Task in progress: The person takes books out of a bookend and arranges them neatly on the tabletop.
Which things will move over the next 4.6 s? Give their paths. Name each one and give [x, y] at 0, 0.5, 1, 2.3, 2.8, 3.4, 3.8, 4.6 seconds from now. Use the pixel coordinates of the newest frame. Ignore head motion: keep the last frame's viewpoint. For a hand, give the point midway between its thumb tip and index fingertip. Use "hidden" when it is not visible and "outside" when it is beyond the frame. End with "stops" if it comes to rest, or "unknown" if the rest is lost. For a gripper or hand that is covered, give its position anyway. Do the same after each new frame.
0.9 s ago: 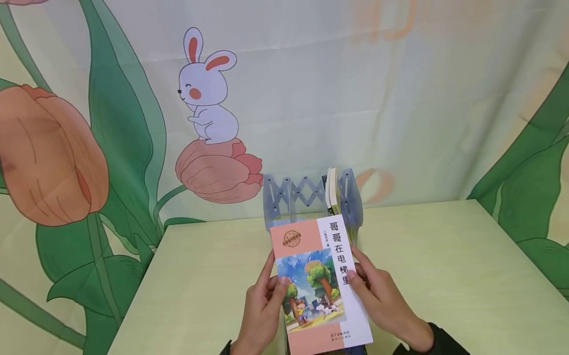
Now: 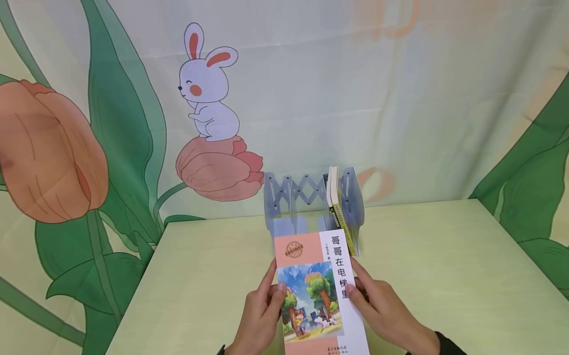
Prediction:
pink and white illustrated book: [318, 296] [321, 300] [322, 304] [323, 312] [322, 311] [323, 313] stops
left hand: [276, 259] [279, 262] [280, 265] [283, 272] [283, 272] [284, 275] stops
right hand: [333, 260] [332, 265] [332, 269] [332, 278] [331, 278] [332, 280] stops

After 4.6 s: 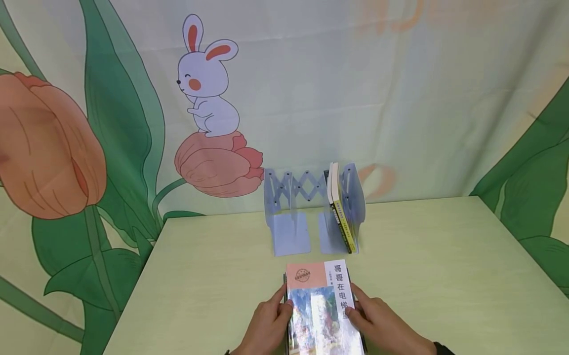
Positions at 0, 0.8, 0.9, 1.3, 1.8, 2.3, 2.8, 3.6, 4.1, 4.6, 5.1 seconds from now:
left hand: [284, 276] [284, 278] [284, 279] [285, 279] [284, 277] [286, 270] [291, 263] [303, 243] [311, 232] [318, 224] [322, 216]
right hand: [330, 282] [332, 286] [331, 285] [331, 285] [332, 281] [331, 275] [334, 268] [342, 257] [344, 251] [344, 247] [345, 244]

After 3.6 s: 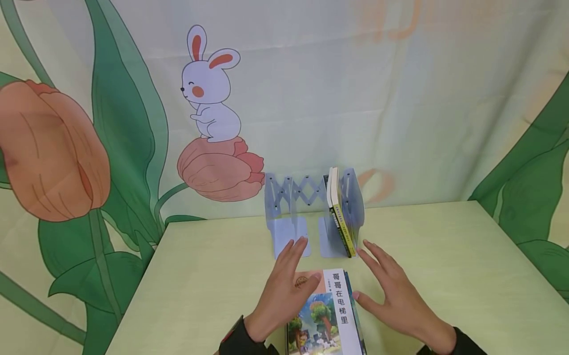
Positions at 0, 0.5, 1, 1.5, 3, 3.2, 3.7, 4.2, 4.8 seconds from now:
left hand: [303, 246] [311, 235] [317, 227] [322, 220] [324, 206] [322, 206] [320, 206] [319, 206] [319, 200]
right hand: [341, 260] [344, 254] [344, 250] [344, 247] [344, 247] [343, 245] [339, 242] stops

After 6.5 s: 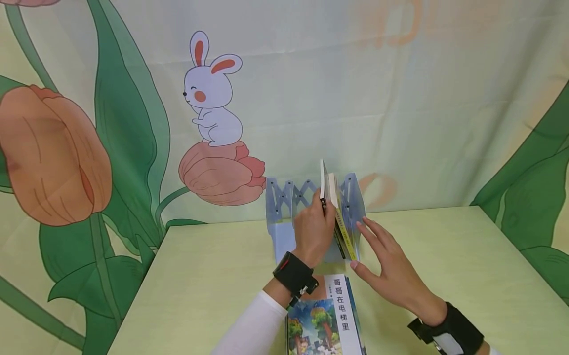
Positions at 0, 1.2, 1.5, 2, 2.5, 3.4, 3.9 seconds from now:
dark Sherlock Holmes book: [328, 208] [327, 202] [327, 202] [325, 201] [324, 200] [323, 194] [319, 190]
left hand: [315, 192] [314, 188] [313, 186] [312, 184] [310, 181] [308, 175] [302, 174]

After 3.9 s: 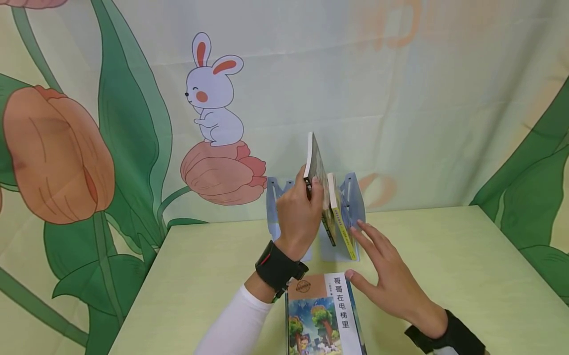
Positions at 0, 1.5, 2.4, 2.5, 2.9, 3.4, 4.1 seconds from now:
dark Sherlock Holmes book: [319, 189] [308, 203] [318, 223] [318, 225] [318, 234] [317, 246] [315, 257]
left hand: [303, 173] [284, 189] [288, 208] [287, 210] [287, 216] [284, 223] [275, 235]
right hand: [337, 243] [342, 222] [335, 214] [335, 214] [334, 214] [335, 216] [331, 229]

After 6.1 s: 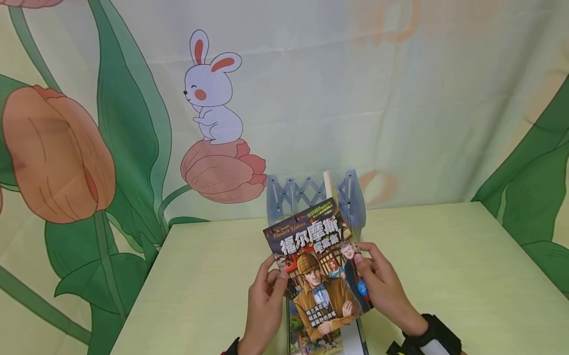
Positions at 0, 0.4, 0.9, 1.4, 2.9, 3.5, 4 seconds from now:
dark Sherlock Holmes book: [317, 269] [317, 275] [320, 286] [319, 303] [324, 319] stops
left hand: [275, 252] [275, 262] [274, 265] [276, 269] [282, 287] stops
right hand: [340, 244] [338, 253] [337, 261] [336, 270] [338, 287] stops

